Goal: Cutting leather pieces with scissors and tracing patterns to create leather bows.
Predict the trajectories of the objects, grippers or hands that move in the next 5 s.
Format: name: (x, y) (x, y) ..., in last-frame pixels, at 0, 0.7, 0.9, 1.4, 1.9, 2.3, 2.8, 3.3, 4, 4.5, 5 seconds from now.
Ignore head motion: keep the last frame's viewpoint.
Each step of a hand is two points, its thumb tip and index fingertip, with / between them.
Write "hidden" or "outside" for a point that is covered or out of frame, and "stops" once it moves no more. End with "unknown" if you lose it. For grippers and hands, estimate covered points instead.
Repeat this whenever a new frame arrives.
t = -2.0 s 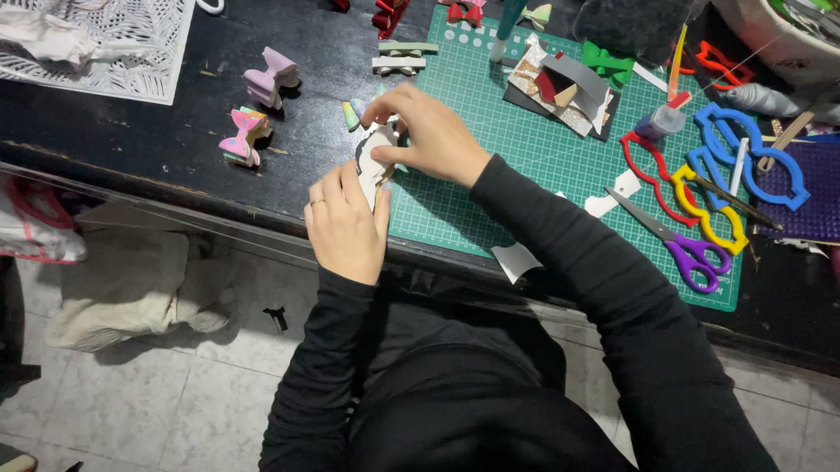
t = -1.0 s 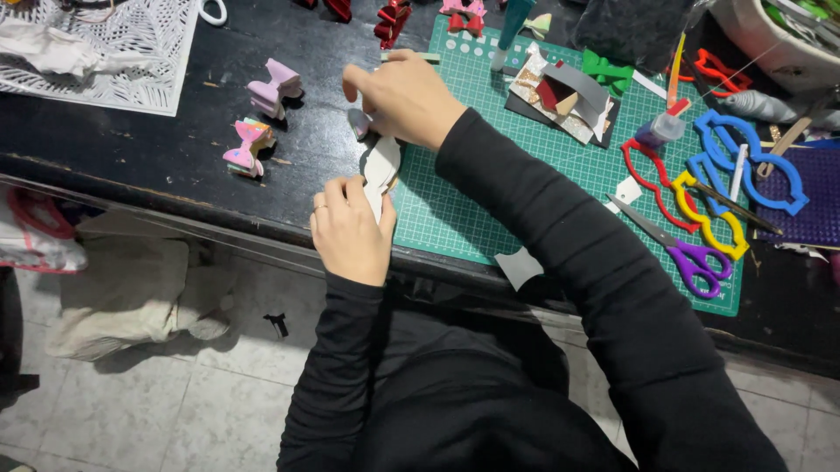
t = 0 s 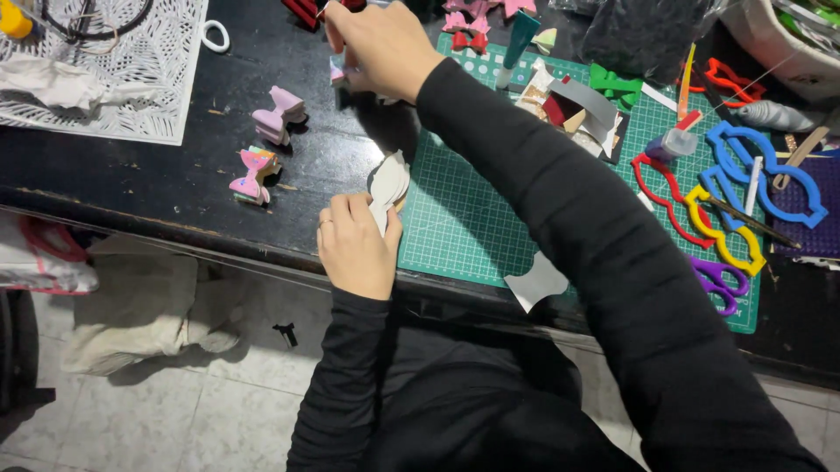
pastel rainbow glitter bow: (341, 69) (365, 75) stops
stack of white bow-shaped leather cutouts: (386, 194) (385, 195) (386, 195) (386, 203) (382, 218) (382, 222) (383, 225) (385, 221) (384, 221) (380, 220) (377, 204)
left hand: (391, 209)/(366, 199) (390, 210)/(365, 200) (393, 215)/(365, 202) (394, 223)/(367, 212) (387, 254)/(359, 220) (393, 248)/(363, 220) (390, 256)/(363, 217) (393, 258)/(365, 223) (390, 263)/(374, 239) (388, 261)/(373, 237) (394, 253)/(343, 212)
right hand: (349, 75)/(341, 41) (407, 202)/(376, 160) (408, 201)/(377, 163) (412, 202)/(384, 171) (403, 209)/(371, 185) (399, 212)/(370, 185) (403, 204)/(386, 185) (408, 225)/(367, 190) (400, 224)/(377, 194) (394, 230)/(371, 193) (383, 204)/(369, 175)

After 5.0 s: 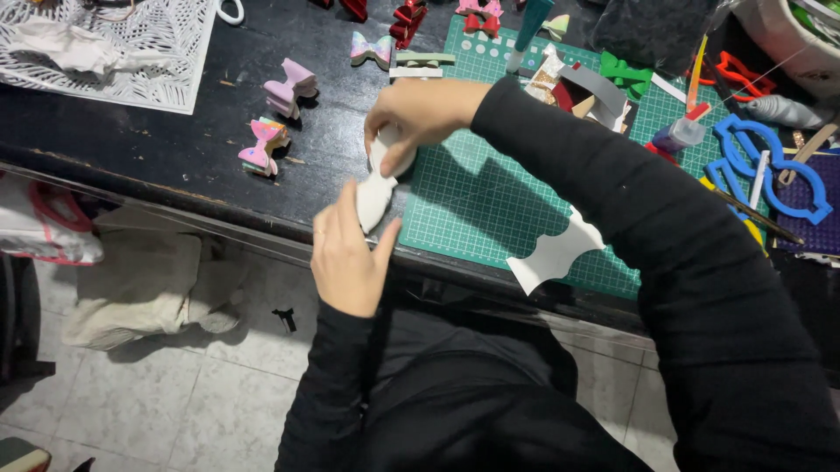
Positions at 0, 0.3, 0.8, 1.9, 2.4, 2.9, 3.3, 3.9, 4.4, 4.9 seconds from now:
stack of white bow-shaped leather cutouts: (382, 178) (355, 146) (355, 145) (360, 154) stops
purple-handled scissors: (743, 269) (743, 269) hidden hidden (716, 254) (728, 259) (744, 269) (657, 262) (673, 263) (712, 238)
white leather piece with curved edges: (556, 253) (556, 253) (556, 253) (556, 253) (556, 253) (568, 257) (570, 266) (547, 225) (550, 254) (561, 237)
left hand: (397, 224)/(349, 182) (380, 186)/(324, 145) (365, 173)/(336, 148) (384, 213)/(333, 174) (564, 271)/(551, 223) (567, 269)/(567, 244) (560, 282)/(556, 256) (574, 253)/(544, 252) (560, 241)/(546, 190) (570, 290)/(562, 278)
right hand: (387, 177)/(375, 150) (360, 149)/(347, 122) (392, 145)/(334, 127) (555, 157)/(548, 126) (719, 286)/(727, 268) (736, 290)/(740, 258) (716, 293)/(738, 269) (587, 275)/(611, 275) (615, 277)/(633, 271) (637, 252)/(658, 244)

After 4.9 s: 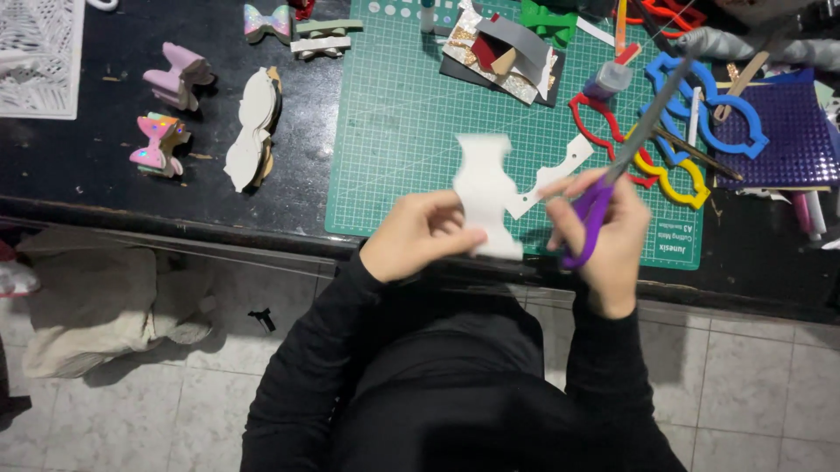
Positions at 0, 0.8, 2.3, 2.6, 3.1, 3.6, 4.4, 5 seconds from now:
purple-handled scissors: (608, 181) (529, 296) (509, 272) stops
white leather piece with curved edges: (487, 194) (486, 174) (492, 177) (492, 177) (491, 179) (480, 183) (475, 192) (471, 189)
left hand: (483, 251)/(479, 238) (489, 221)/(483, 185) (502, 226)/(470, 202) (502, 227)/(468, 204) (501, 228)/(470, 203) (503, 232)/(482, 192) (506, 235)/(489, 200) (502, 233)/(486, 193)
right hand: (546, 203)/(567, 192) (518, 353)/(504, 315) (485, 323)/(494, 298) (484, 323)/(496, 300) (484, 321)/(499, 302) (494, 320)/(489, 299) (501, 319)/(482, 297) (498, 315)/(488, 300)

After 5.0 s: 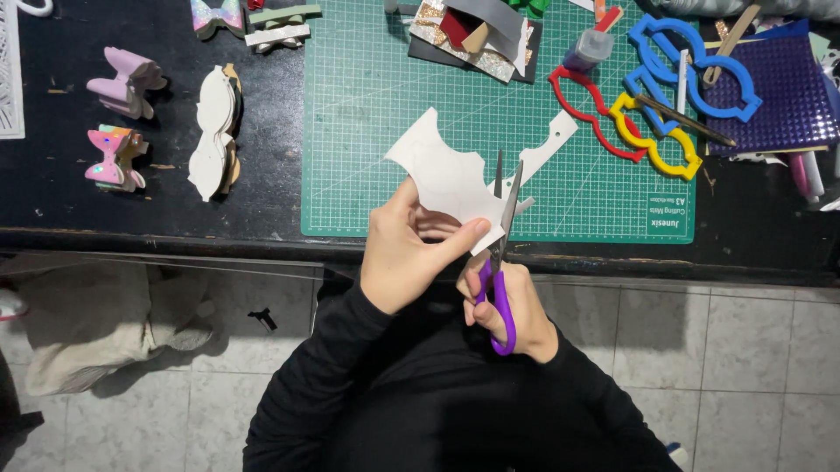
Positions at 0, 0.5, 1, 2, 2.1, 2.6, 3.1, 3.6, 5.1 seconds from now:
purple-handled scissors: (496, 266) (500, 261) (502, 267) (502, 273) (502, 272) (504, 277) (503, 273) (508, 279) (518, 286)
white leather piece with curved edges: (448, 178) (458, 177) (459, 180) (463, 186) (461, 184) (463, 188) (473, 189) (476, 192) (495, 209)
left hand: (481, 225)/(463, 182) (484, 225)/(454, 172) (480, 228)/(442, 168) (480, 235)/(447, 153) (479, 234)/(447, 154) (475, 235)/(441, 152) (480, 232)/(449, 151) (478, 236)/(454, 151) (484, 248)/(482, 156)
right hand: (481, 314)/(477, 293) (486, 314)/(478, 287) (491, 316)/(486, 298) (494, 326)/(490, 303) (493, 326)/(491, 304) (488, 331)/(498, 309) (491, 326)/(493, 302) (490, 331)/(503, 307) (514, 343)/(525, 311)

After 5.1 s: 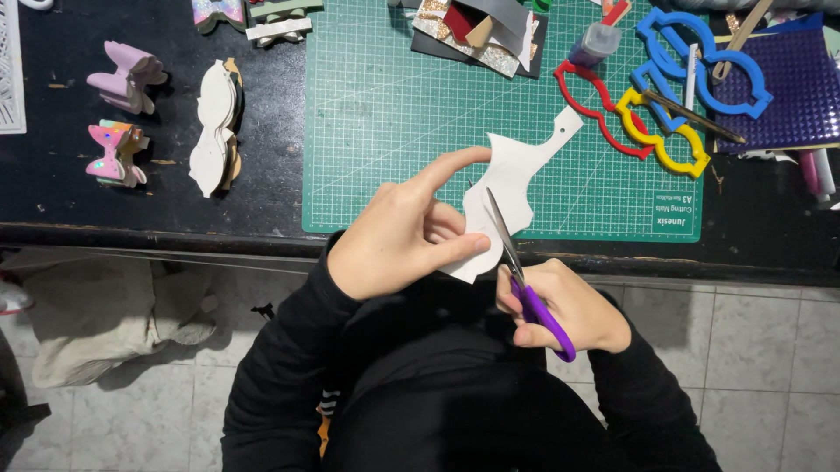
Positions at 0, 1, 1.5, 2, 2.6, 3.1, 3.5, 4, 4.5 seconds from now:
purple-handled scissors: (521, 283) (527, 283) (515, 274) (516, 288) (513, 292) (513, 290) (511, 302) (504, 273) (503, 273)
white leather piece with curved edges: (497, 206) (505, 212) (508, 205) (496, 216) (497, 224) (496, 223) (494, 222) (500, 226) (501, 226)
left hand: (486, 245)/(485, 152) (492, 251)/(497, 159) (497, 228)/(483, 231) (491, 239)/(489, 234) (491, 245)/(490, 239) (491, 244)/(490, 242) (486, 218)/(470, 220) (494, 227)/(484, 229) (491, 225)/(490, 225)
right hand: (516, 341)/(528, 309) (521, 341)/(538, 310) (501, 328)/(512, 305) (498, 330)/(479, 301) (494, 331)/(484, 309) (488, 328)/(487, 303) (486, 329)/(486, 301) (490, 320)/(481, 292) (489, 314)/(480, 291)

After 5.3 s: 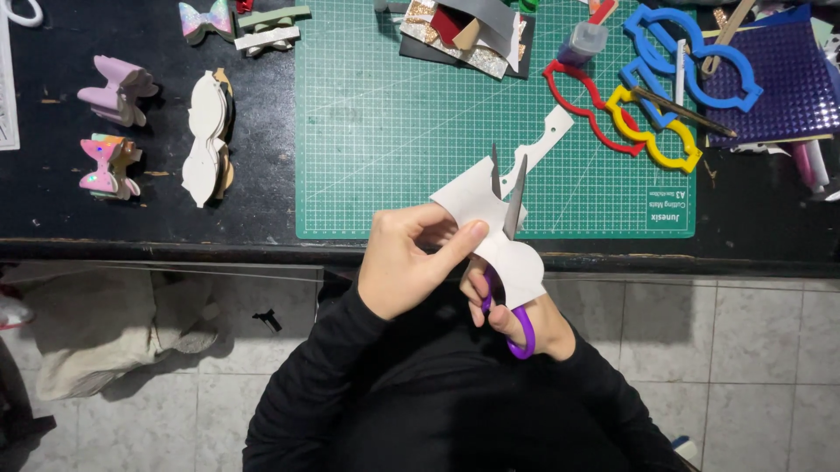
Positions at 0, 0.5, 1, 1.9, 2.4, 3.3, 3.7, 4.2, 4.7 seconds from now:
purple-handled scissors: (499, 279) (514, 302) (518, 295) (509, 274) (511, 274) (515, 277) (518, 279) (523, 283) (526, 284)
white leather piece with curved edges: (491, 228) (487, 228) (484, 235) (477, 227) (481, 235) (479, 242) (477, 243) (473, 246) (473, 249)
left hand: (480, 229)/(466, 237) (478, 227)/(467, 233) (479, 226)/(471, 228) (476, 225)/(472, 224) (480, 228)/(474, 227) (483, 228)/(480, 222) (486, 231)/(481, 227) (486, 232)/(477, 233) (487, 235)/(476, 236)
right hand: (496, 320)/(484, 295) (492, 321)/(490, 300) (500, 318)/(482, 300) (492, 323)/(501, 304) (496, 323)/(495, 300) (507, 333)/(508, 303) (507, 333)/(516, 305) (510, 336)/(528, 308) (510, 338)/(536, 309)

